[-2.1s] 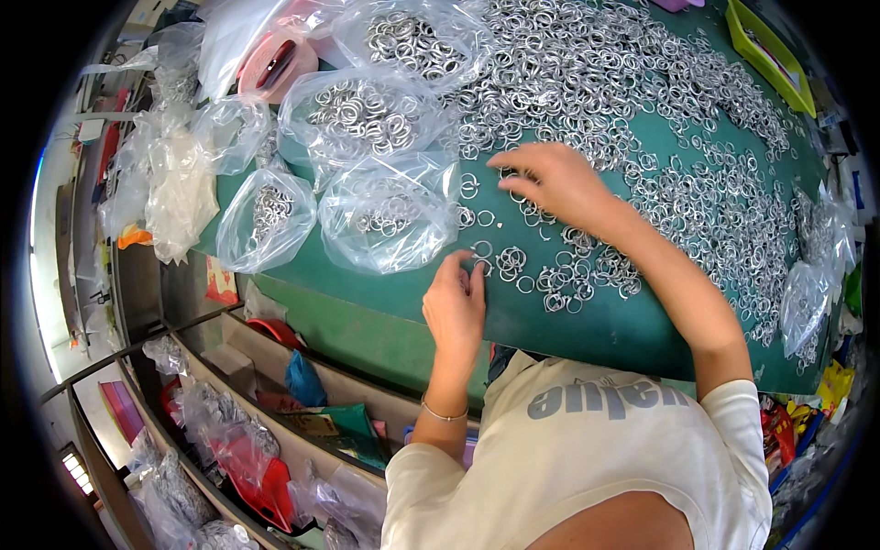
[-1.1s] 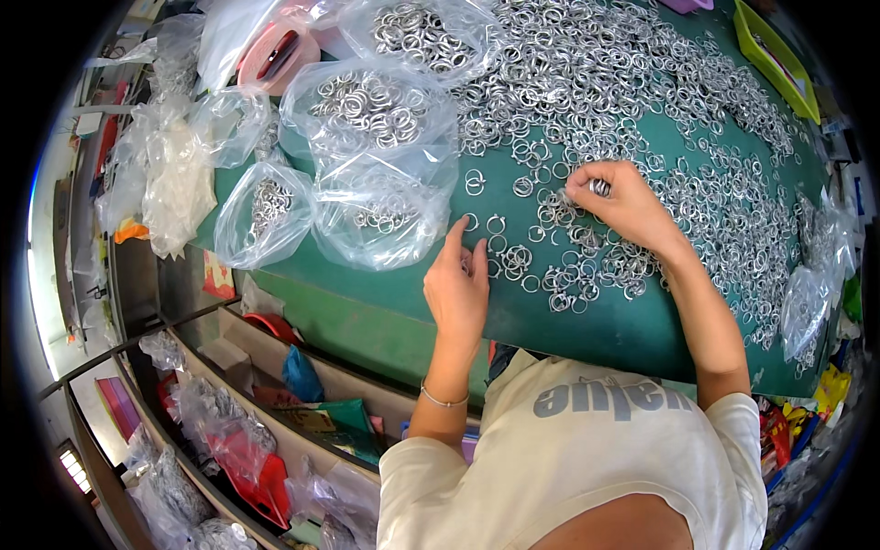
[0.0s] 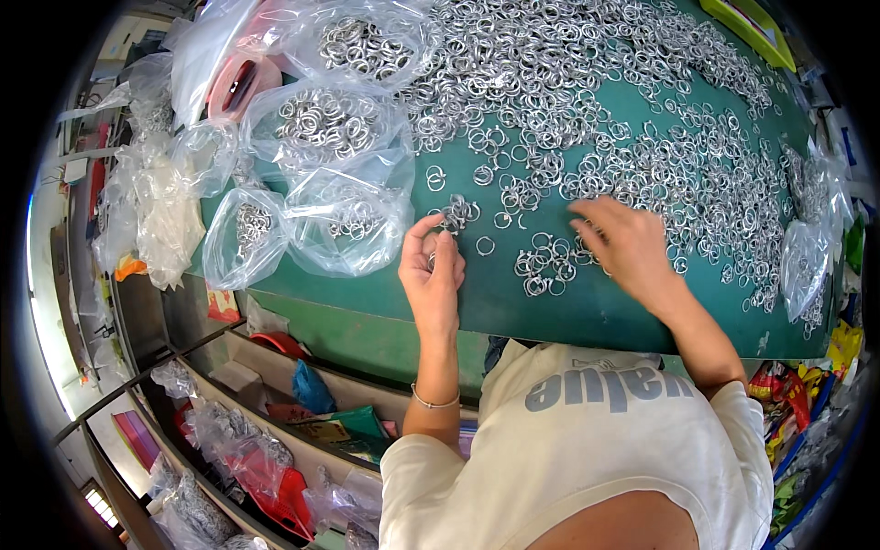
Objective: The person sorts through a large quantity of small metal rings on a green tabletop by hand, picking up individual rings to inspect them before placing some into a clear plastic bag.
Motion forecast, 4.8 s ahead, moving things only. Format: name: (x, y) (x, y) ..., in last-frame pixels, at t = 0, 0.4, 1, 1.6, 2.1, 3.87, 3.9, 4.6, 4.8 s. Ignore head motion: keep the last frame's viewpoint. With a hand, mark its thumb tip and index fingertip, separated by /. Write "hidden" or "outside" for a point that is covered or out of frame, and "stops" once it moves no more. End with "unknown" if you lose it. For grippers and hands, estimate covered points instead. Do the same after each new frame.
handful of silver metal rings: (590, 208) (599, 223) (661, 258) (658, 225) (646, 230) (625, 239) (625, 237) (605, 239) (572, 242)
left hand: (448, 232)/(446, 219) (533, 288)/(523, 260) (560, 281)/(556, 260) (543, 261)/(542, 244) (565, 257)/(562, 240) (534, 244)/(532, 240) (534, 243)/(532, 238) (455, 260)/(438, 253) (462, 256)/(454, 256)
right hand: (581, 222)/(580, 213) (580, 222)/(583, 218) (638, 252)/(643, 235) (627, 220)/(625, 222) (624, 224)/(625, 211) (594, 234)/(588, 238) (595, 232)/(588, 236) (572, 238)/(568, 243) (540, 248)/(534, 251)

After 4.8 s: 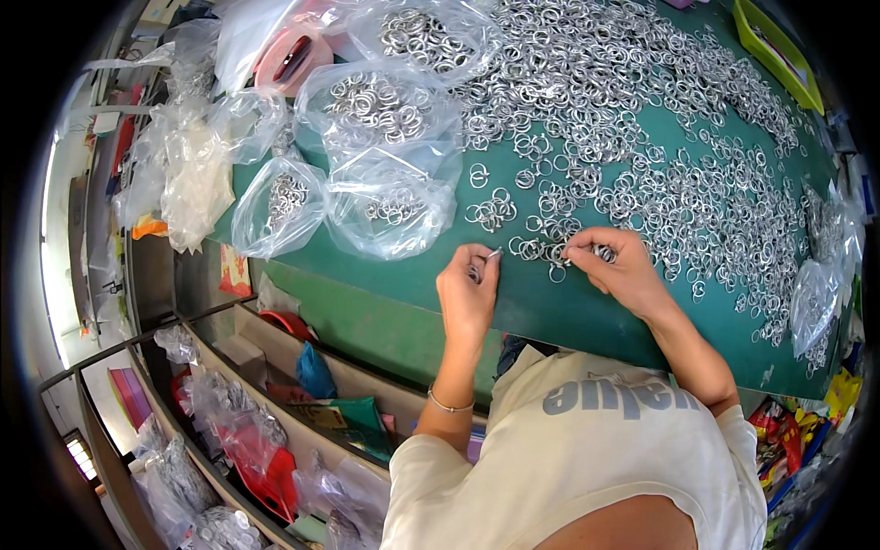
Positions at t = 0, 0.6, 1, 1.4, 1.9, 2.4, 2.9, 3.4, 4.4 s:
handful of silver metal rings: (602, 253) (483, 222) (544, 222) (607, 224) (671, 228) (651, 223) (628, 218) (600, 229) (633, 169)
left hand: (494, 255)/(486, 253) (390, 227)/(399, 232) (435, 222)/(435, 210) (523, 202)/(536, 174) (574, 242)/(596, 228) (540, 242)/(559, 218) (545, 215)/(551, 211) (543, 216)/(558, 215) (527, 169)/(521, 164)
right hand: (572, 254)/(565, 257) (463, 226)/(464, 213) (534, 200)/(543, 185) (644, 173)/(636, 154) (669, 225)/(653, 220) (641, 245)/(618, 232) (612, 221)/(608, 203) (572, 238)/(568, 229) (622, 135)/(612, 139)

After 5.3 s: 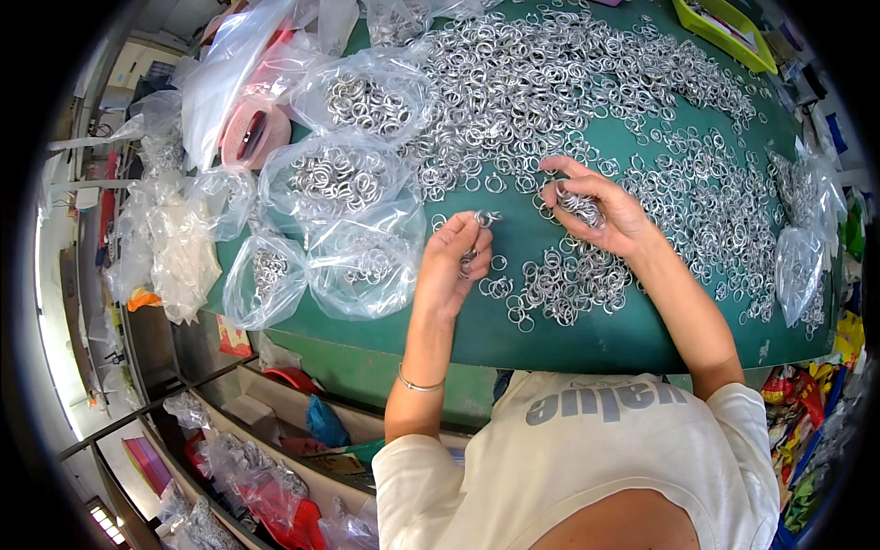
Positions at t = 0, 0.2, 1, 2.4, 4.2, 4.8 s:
handful of silver metal rings: (579, 206) (511, 188) (645, 275) hidden (735, 163) (732, 150)
small bunch of silver metal rings: (470, 253) (482, 245) (530, 212) (614, 191) hidden (662, 133)
left hand: (476, 222)/(485, 223) (487, 242)/(482, 242) (550, 206)/(546, 192) (621, 152)/(633, 162) (707, 163)/(704, 166) (677, 126)/(678, 120)
right hand: (566, 184)/(557, 185) (496, 197)/(489, 185) (645, 243)/(628, 259) (644, 136)/(646, 132) (722, 151)/(714, 153) (720, 143)/(714, 139)

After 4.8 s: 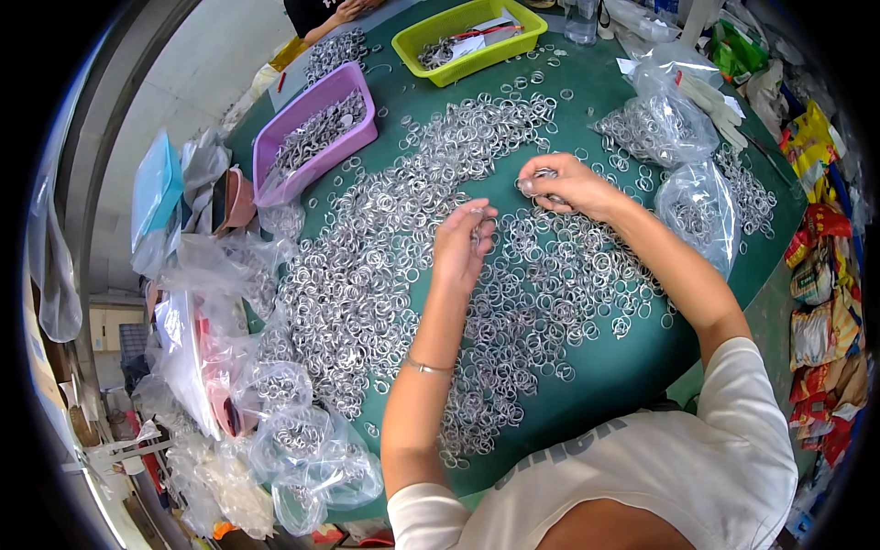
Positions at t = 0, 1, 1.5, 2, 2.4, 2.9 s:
handful of silver metal rings: (547, 179) (547, 193) (606, 231) (611, 208) (571, 275) (575, 303)
small bunch of silver metal rings: (477, 231) (503, 294) (500, 287) (496, 278) (531, 302) hidden
left hand: (483, 214)/(485, 200) (500, 259)/(510, 252) (500, 225)/(492, 218) (510, 258)/(509, 239) (505, 284)/(522, 260) (596, 299)/(568, 252)
right hand: (530, 188)/(525, 186) (531, 197)/(533, 193) (594, 209)/(574, 205) (583, 182)/(577, 181) (574, 242)/(564, 242) (562, 268)/(544, 260)

